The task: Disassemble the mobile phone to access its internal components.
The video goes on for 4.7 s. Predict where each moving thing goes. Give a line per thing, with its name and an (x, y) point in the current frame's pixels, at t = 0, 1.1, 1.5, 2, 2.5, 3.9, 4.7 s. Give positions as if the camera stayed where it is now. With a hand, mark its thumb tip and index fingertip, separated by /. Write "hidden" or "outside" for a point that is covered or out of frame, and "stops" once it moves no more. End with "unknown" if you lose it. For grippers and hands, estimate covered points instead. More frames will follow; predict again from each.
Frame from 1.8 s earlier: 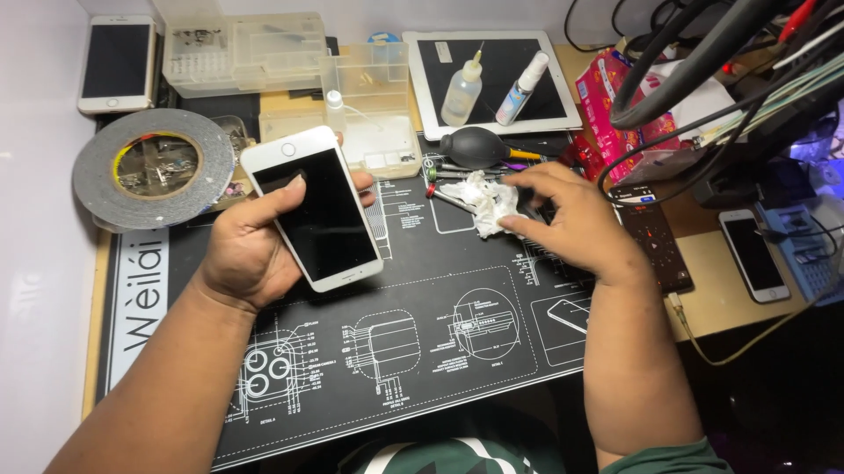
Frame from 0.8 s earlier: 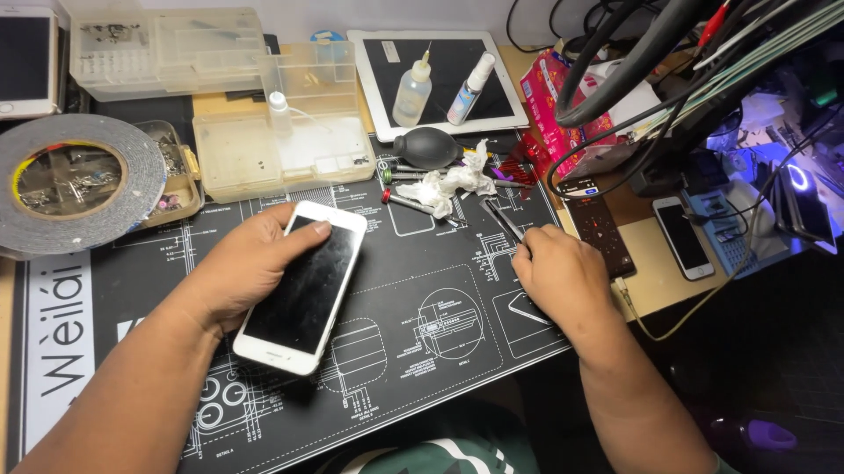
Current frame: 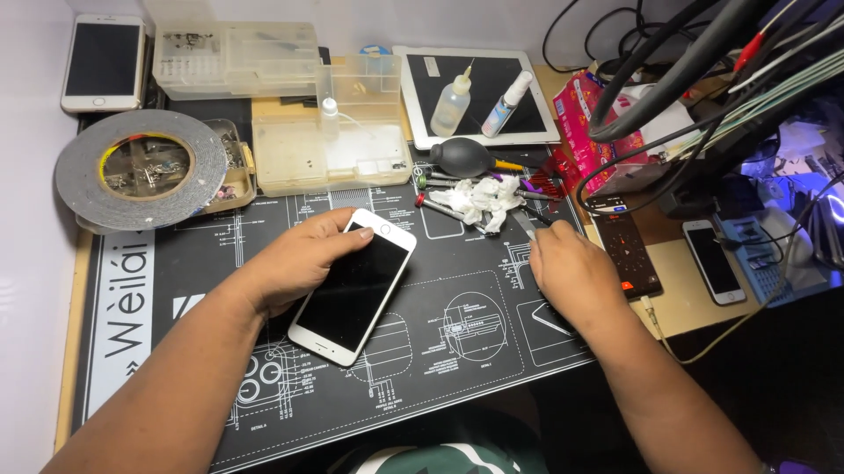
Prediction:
white smartphone with opening screen: (353, 287) (362, 257) (368, 235) (351, 269) (346, 267) (294, 268) (310, 228)
flat metal pry tool: (527, 226) (530, 200) (478, 174) (463, 187) (449, 185) (419, 239) (419, 239)
left hand: (372, 235)/(388, 239) (361, 211)/(377, 201) (378, 232)/(375, 209) (355, 233)/(399, 256) (320, 202)/(394, 242) (330, 185)/(365, 255) (262, 167)/(354, 183)
right hand: (536, 246)/(542, 245) (521, 214)/(523, 221) (444, 190)/(455, 176) (437, 198)/(436, 194) (424, 195)/(417, 204) (641, 248)/(617, 236) (402, 191)/(396, 192)

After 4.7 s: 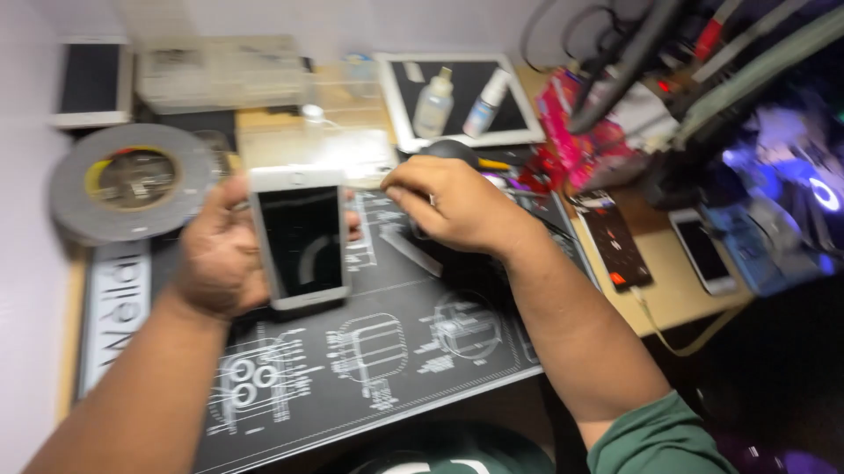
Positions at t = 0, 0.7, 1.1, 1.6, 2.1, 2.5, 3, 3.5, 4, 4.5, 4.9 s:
white smartphone with opening screen: (301, 238) (281, 254) (284, 254) (303, 262) (321, 282) (323, 283) (325, 283) (323, 285) (325, 289) (336, 260) (330, 268)
flat metal pry tool: (413, 253) (388, 253) (382, 246) (386, 218) (413, 173) (409, 192) (412, 197) (404, 216) (416, 205) (422, 216) (408, 270)
left hand: (247, 179)/(343, 189) (200, 182)/(330, 202) (209, 183)/(334, 206) (243, 184)/(359, 218) (293, 192)/(385, 248) (294, 193)/(383, 235) (297, 195)/(381, 245) (301, 206)/(373, 255) (306, 212)/(378, 264) (355, 283)/(380, 258) (355, 275)/(382, 252)
right hand: (393, 193)/(387, 194) (394, 265)/(405, 253) (385, 253)/(386, 240) (407, 178)/(390, 171) (417, 191)/(412, 177) (387, 209)/(380, 203) (391, 216)/(385, 204) (380, 222)/(377, 220) (394, 222)/(387, 217) (391, 245)/(387, 227) (378, 264)/(363, 264)

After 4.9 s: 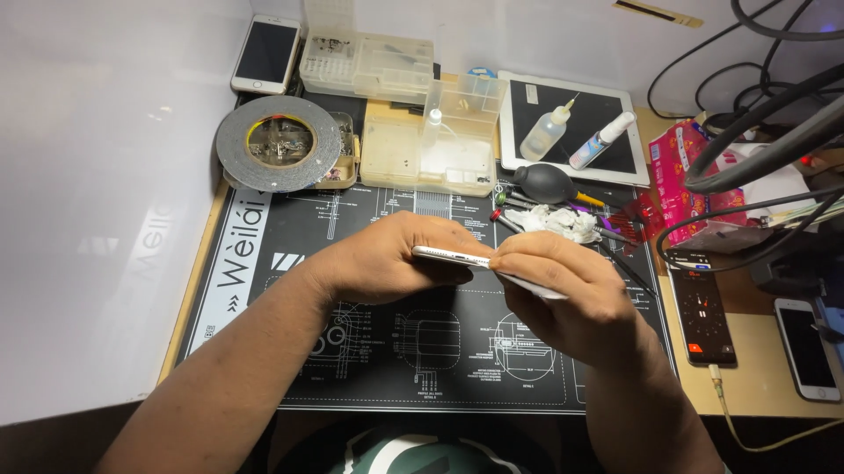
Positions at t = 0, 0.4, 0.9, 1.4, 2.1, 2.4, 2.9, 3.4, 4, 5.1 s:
white smartphone with opening screen: (448, 262) (440, 248) (441, 264) (441, 261) (450, 255) (450, 261) (461, 269) (479, 283) (470, 281) (460, 283)
flat metal pry tool: (529, 283) (502, 266) (510, 260) (506, 243) (538, 279) (536, 268) (561, 282) (546, 290) (523, 300) (505, 260)
left hand: (467, 275)/(500, 261) (455, 268)/(477, 220) (443, 275)/(444, 254) (450, 267)/(440, 252) (449, 259)/(443, 239) (458, 269)/(442, 248) (467, 280)/(452, 254) (527, 295)/(507, 278) (509, 285)/(495, 277) (509, 295)/(482, 267)
right hand: (502, 269)/(491, 266) (495, 253)/(483, 250) (491, 267)/(489, 263) (491, 259)/(484, 263) (498, 273)/(495, 266) (500, 272)/(494, 268) (518, 281)/(516, 279) (514, 293)/(514, 288) (497, 293)/(494, 285) (478, 278)/(470, 270)

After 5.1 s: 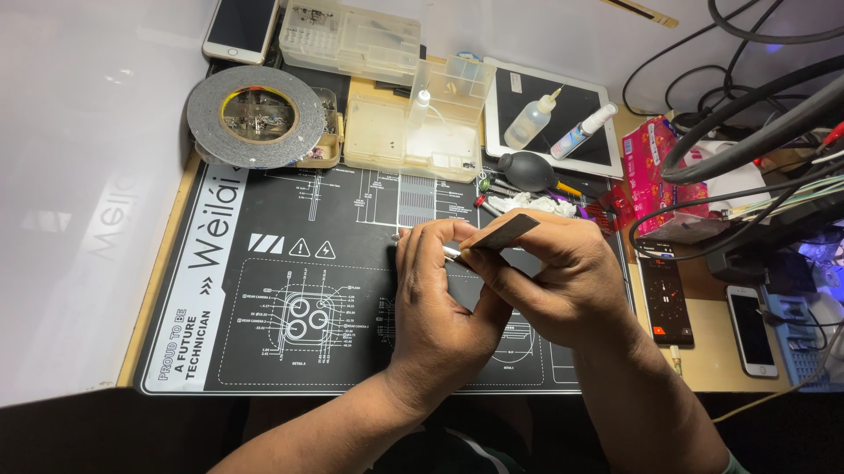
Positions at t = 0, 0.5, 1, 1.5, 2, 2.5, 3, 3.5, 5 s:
white smartphone with opening screen: (451, 259) (453, 258) (459, 248) (445, 284) (431, 275) (445, 253) (447, 246) (446, 248) (438, 252)
flat metal pry tool: (498, 236) (505, 220) (622, 209) (535, 237) (520, 237) (528, 226) (527, 226) (524, 230) (531, 227)
left hand: (500, 271)/(474, 243) (515, 289)/(436, 196) (470, 304)/(455, 198) (441, 318)/(474, 271) (421, 326)/(425, 239) (421, 288)/(435, 223) (425, 285)/(438, 220) (424, 285)/(436, 221) (429, 293)/(425, 226)
right hand: (471, 254)/(463, 246) (471, 240)/(471, 240) (583, 217)/(581, 211) (519, 258)/(526, 257) (505, 261)/(512, 261) (516, 251)/(513, 243) (517, 251)/(518, 249) (515, 254)/(537, 265) (520, 253)/(521, 250)

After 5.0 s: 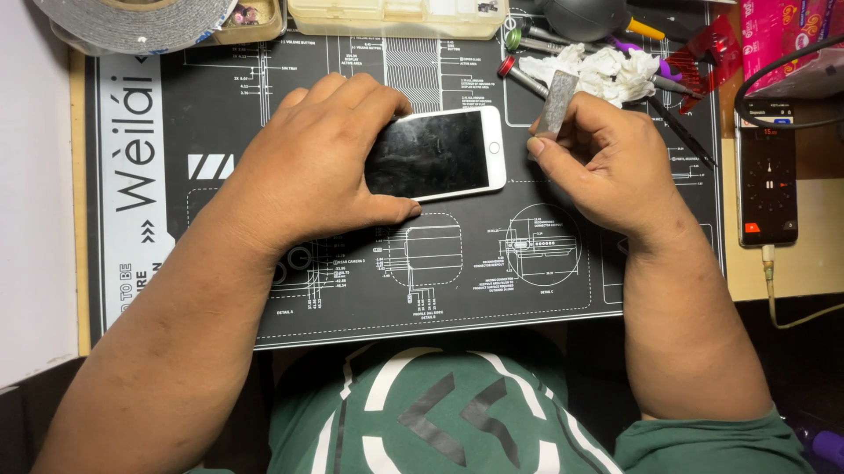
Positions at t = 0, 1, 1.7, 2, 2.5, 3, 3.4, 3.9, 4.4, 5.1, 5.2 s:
white smartphone with opening screen: (422, 157) (440, 147) (340, 97) (362, 130) (383, 134) (412, 134) (416, 125) (405, 102) (406, 109) (410, 114) (409, 118)
flat metal pry tool: (555, 105) (614, 94) (601, 88) (563, 95) (489, 136) (481, 116) stops
left hand: (414, 214)/(401, 121) (370, 155)/(380, 141) (308, 4)/outside (345, 19)/(368, 25) (327, 31)/(356, 32) (397, 53)/outside (364, 41)/outside (256, 45)/outside (240, 22)/outside (329, 49)/(371, 3) (318, 56)/(355, 15)
right hand: (540, 145)/(542, 141) (569, 111)/(565, 110) (559, 114)/(555, 113) (534, 140)/(538, 137) (509, 166)/(498, 134) (453, 247)/(474, 180) (430, 247)/(454, 154) (417, 210)/(453, 115) (426, 209)/(469, 121) (439, 202)/(478, 111) (440, 201)/(478, 110)

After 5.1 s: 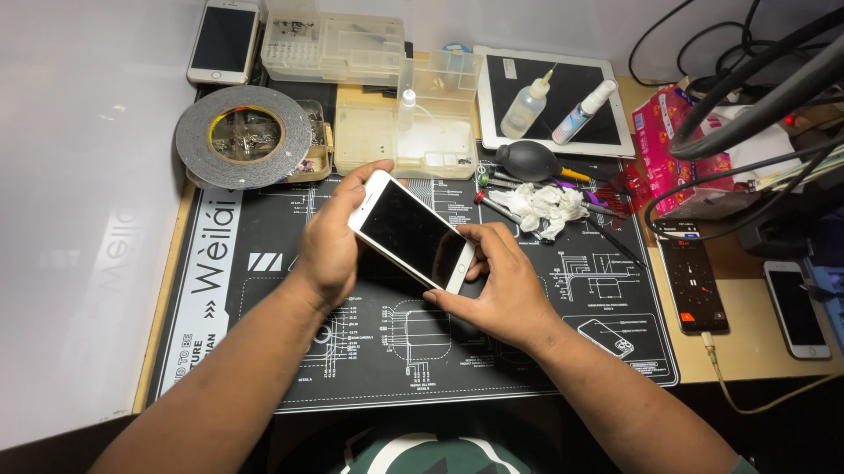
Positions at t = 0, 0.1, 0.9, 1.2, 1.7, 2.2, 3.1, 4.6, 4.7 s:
white smartphone with opening screen: (411, 234) (411, 237) (399, 266) (399, 271) (403, 274) (405, 256) (413, 244) stops
left hand: (360, 195)/(388, 167) (352, 198)/(377, 173) (374, 311)/(369, 231) (365, 298)/(367, 241) (357, 263)/(368, 237) (360, 222)/(362, 202) (358, 224)/(361, 209) stops
right hand: (433, 297)/(460, 232) (433, 297)/(460, 232) (445, 309)/(447, 250) (444, 305)/(446, 255) (458, 270)/(450, 248) (502, 233)/(492, 228) (473, 285)/(470, 280) (548, 222)/(545, 210) (545, 215)/(542, 183)

